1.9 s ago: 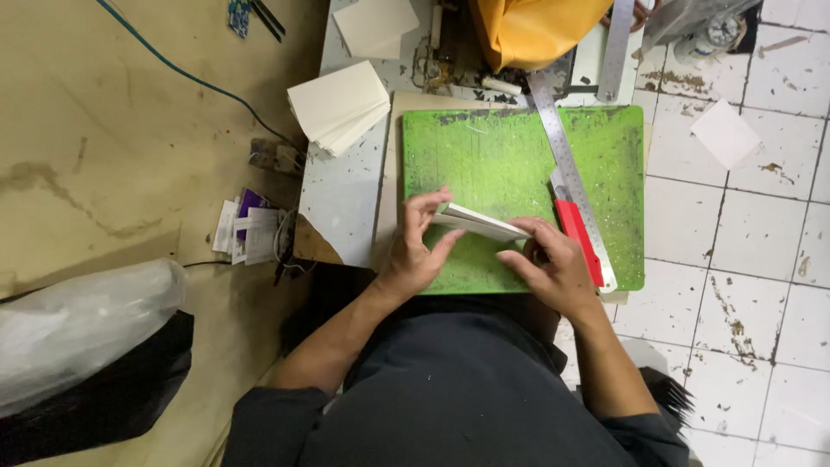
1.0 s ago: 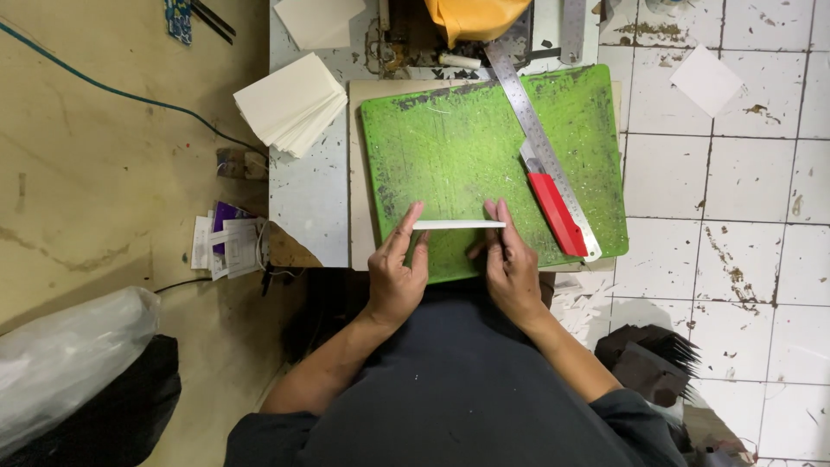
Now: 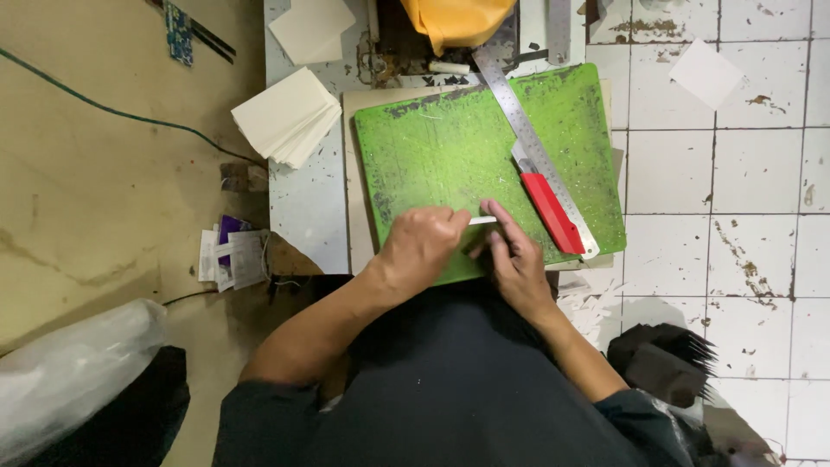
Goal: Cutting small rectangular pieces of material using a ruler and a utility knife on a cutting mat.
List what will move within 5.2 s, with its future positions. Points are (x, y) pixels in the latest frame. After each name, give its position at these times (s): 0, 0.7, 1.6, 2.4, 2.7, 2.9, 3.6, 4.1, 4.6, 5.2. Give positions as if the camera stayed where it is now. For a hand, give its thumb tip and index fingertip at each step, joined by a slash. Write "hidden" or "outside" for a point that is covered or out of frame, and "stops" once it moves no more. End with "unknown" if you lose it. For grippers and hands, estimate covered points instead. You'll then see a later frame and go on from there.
stack of white cards: (472, 221) (457, 240) (437, 246) (445, 200) (438, 201) (432, 200) (439, 198) (434, 211) (429, 215) (427, 208)
steel ruler: (534, 152) (534, 152) (536, 147) (508, 223) (486, 228) stops
red utility knife: (546, 201) (546, 201) (576, 157) (579, 166) stops
left hand: (475, 223)/(452, 235) (465, 247)/(460, 241) (439, 243)/(434, 229) (447, 203)/(440, 184) (445, 200)/(436, 186) (440, 199)/(432, 182) (429, 205)/(435, 191) (429, 195)/(415, 180) (425, 192)/(410, 193) (423, 181)/(410, 179)
right hand: (494, 232)/(490, 198) (444, 273)/(451, 234) (567, 180)/(553, 164) (520, 308)/(521, 273) (504, 302)/(501, 269) (501, 299)/(499, 267) (518, 306)/(515, 283) (510, 304)/(506, 273) (507, 307)/(502, 278) (508, 299)/(507, 268)

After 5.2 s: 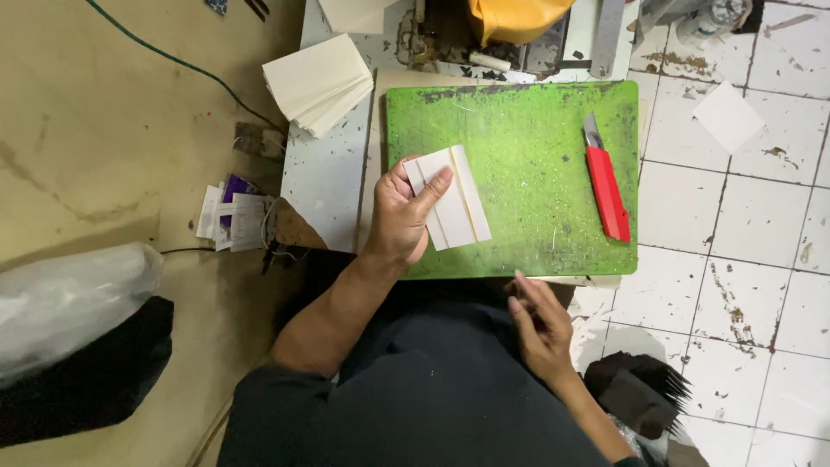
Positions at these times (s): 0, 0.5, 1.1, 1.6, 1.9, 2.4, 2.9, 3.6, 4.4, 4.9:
stack of white cards: (449, 198) (445, 196) (452, 198) (484, 237) (474, 256) (489, 219) (491, 221) (457, 200) (457, 194) (459, 192)
steel ruler: (495, 227) (526, 202) (535, 212) (538, 209) (530, 198) (530, 198) (530, 198) (534, 212) (525, 202) (459, 198)
left hand: (449, 171)/(435, 166) (444, 169)/(434, 162) (454, 174)/(445, 166) (492, 239)/(492, 191) (488, 264)/(498, 193) (446, 232)/(439, 202) (448, 229)/(442, 215) (439, 171)/(442, 167) (453, 225)/(445, 184) (459, 224)/(446, 177)
right hand: (513, 304)/(518, 273) (529, 289)/(537, 260) (535, 276)/(549, 248) (538, 270)/(547, 243) (501, 250)/(498, 237) (533, 228)/(533, 221) (519, 230)/(520, 227) (528, 292)/(560, 258) (531, 289)/(547, 260) (476, 283)/(485, 252)

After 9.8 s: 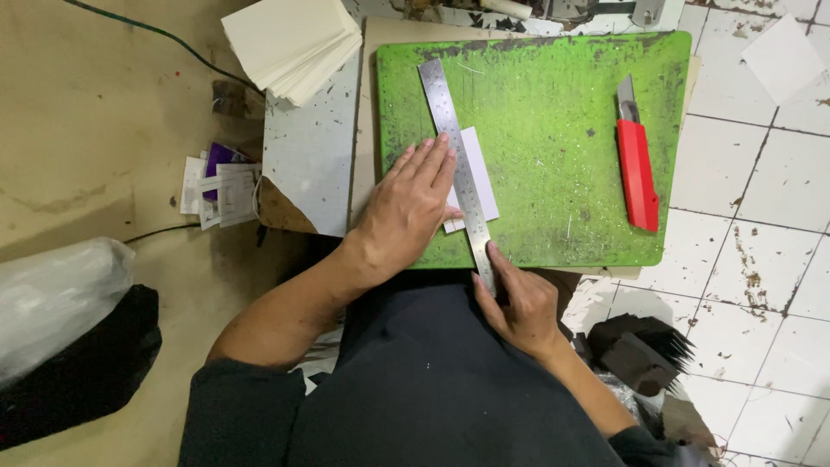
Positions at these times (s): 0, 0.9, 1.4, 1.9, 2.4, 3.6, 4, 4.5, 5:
red utility knife: (635, 157) (635, 157) (629, 159) (534, 212) (481, 180) (485, 188) (476, 180) (505, 280) (474, 180)
left hand: (460, 216)/(453, 157) (469, 221)/(452, 158) (477, 225)/(452, 151) (468, 223)/(449, 165) (442, 195)/(445, 164) (453, 205)/(445, 166) (445, 196)/(446, 165) (467, 229)/(448, 157) (446, 196)/(446, 164)
right hand: (478, 278)/(488, 248) (476, 279)/(487, 250) (601, 179)/(659, 146) (527, 242)/(537, 198) (504, 231)/(486, 164) (511, 245)/(492, 179) (503, 229)/(477, 166) (541, 359)/(514, 281) (501, 231)/(480, 168)

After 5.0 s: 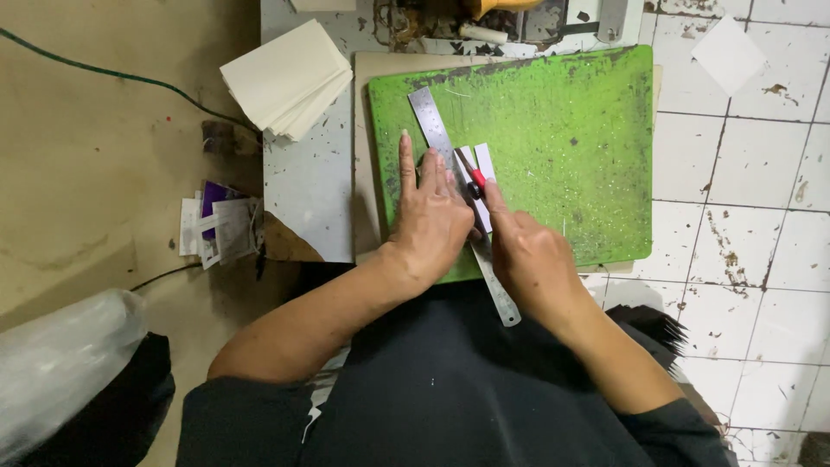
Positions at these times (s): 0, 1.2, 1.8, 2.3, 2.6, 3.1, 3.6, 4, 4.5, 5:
red utility knife: (485, 191) (486, 178) (518, 284) (481, 175) (493, 218) (523, 233) (487, 207) (523, 281) (480, 184) (519, 246)
left hand: (454, 208)/(452, 177) (463, 209)/(452, 172) (480, 236)/(450, 175) (457, 211)/(451, 180) (458, 211)/(451, 178) (478, 235)/(449, 179) (451, 205)/(453, 178) (480, 237)/(448, 173) (455, 207)/(453, 180) (480, 235)/(449, 182)
right hand: (512, 236)/(488, 178) (497, 227)/(492, 167) (549, 347)/(523, 282) (505, 216)/(483, 162) (513, 276)/(493, 215) (544, 299)/(527, 232) (505, 255)/(485, 200) (559, 350)/(530, 277) (502, 229)/(480, 179) (538, 321)/(529, 239)

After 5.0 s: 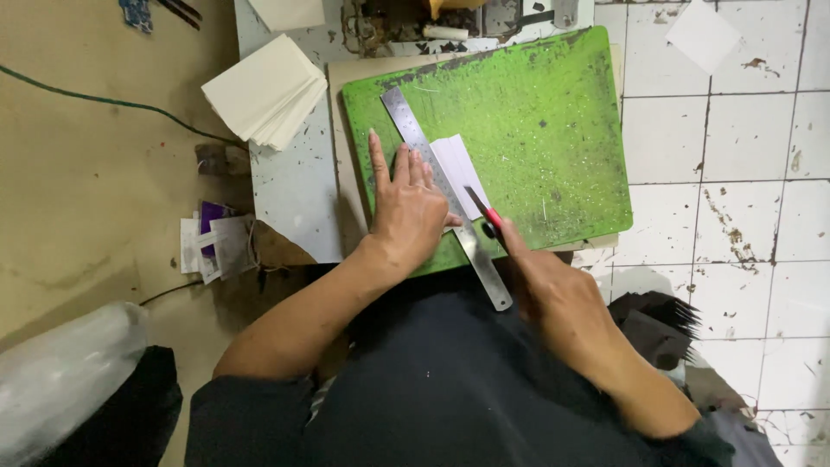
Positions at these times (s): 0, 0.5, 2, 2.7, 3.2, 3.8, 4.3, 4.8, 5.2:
stack of white cards: (442, 188) (442, 192) (424, 228) (430, 223) (436, 229) (496, 229) (499, 231) (443, 213) (381, 151)
steel ruler: (447, 200) (449, 201) (528, 132) stops
red utility knife: (499, 226) (461, 185) (565, 180) stops
bunch of narrow white paper strips: (460, 176) (460, 176) (458, 166) (453, 169) (467, 170) (673, 302) hidden hidden hidden
left hand: (463, 221)/(428, 174) (447, 209)/(430, 170) (400, 227)/(378, 216) (407, 216)/(392, 205) (412, 223)/(400, 209) (477, 218)/(472, 202) (478, 221)/(477, 209) (422, 202)/(422, 194) (350, 162)/(342, 157)
right hand: (525, 297)/(506, 217) (468, 235)/(457, 179) (478, 216)/(483, 202) (478, 220)/(477, 196) (489, 211)/(484, 183) (658, 318)/(683, 309) (524, 267)/(529, 251) (452, 246)/(452, 237) (422, 274)/(426, 273)

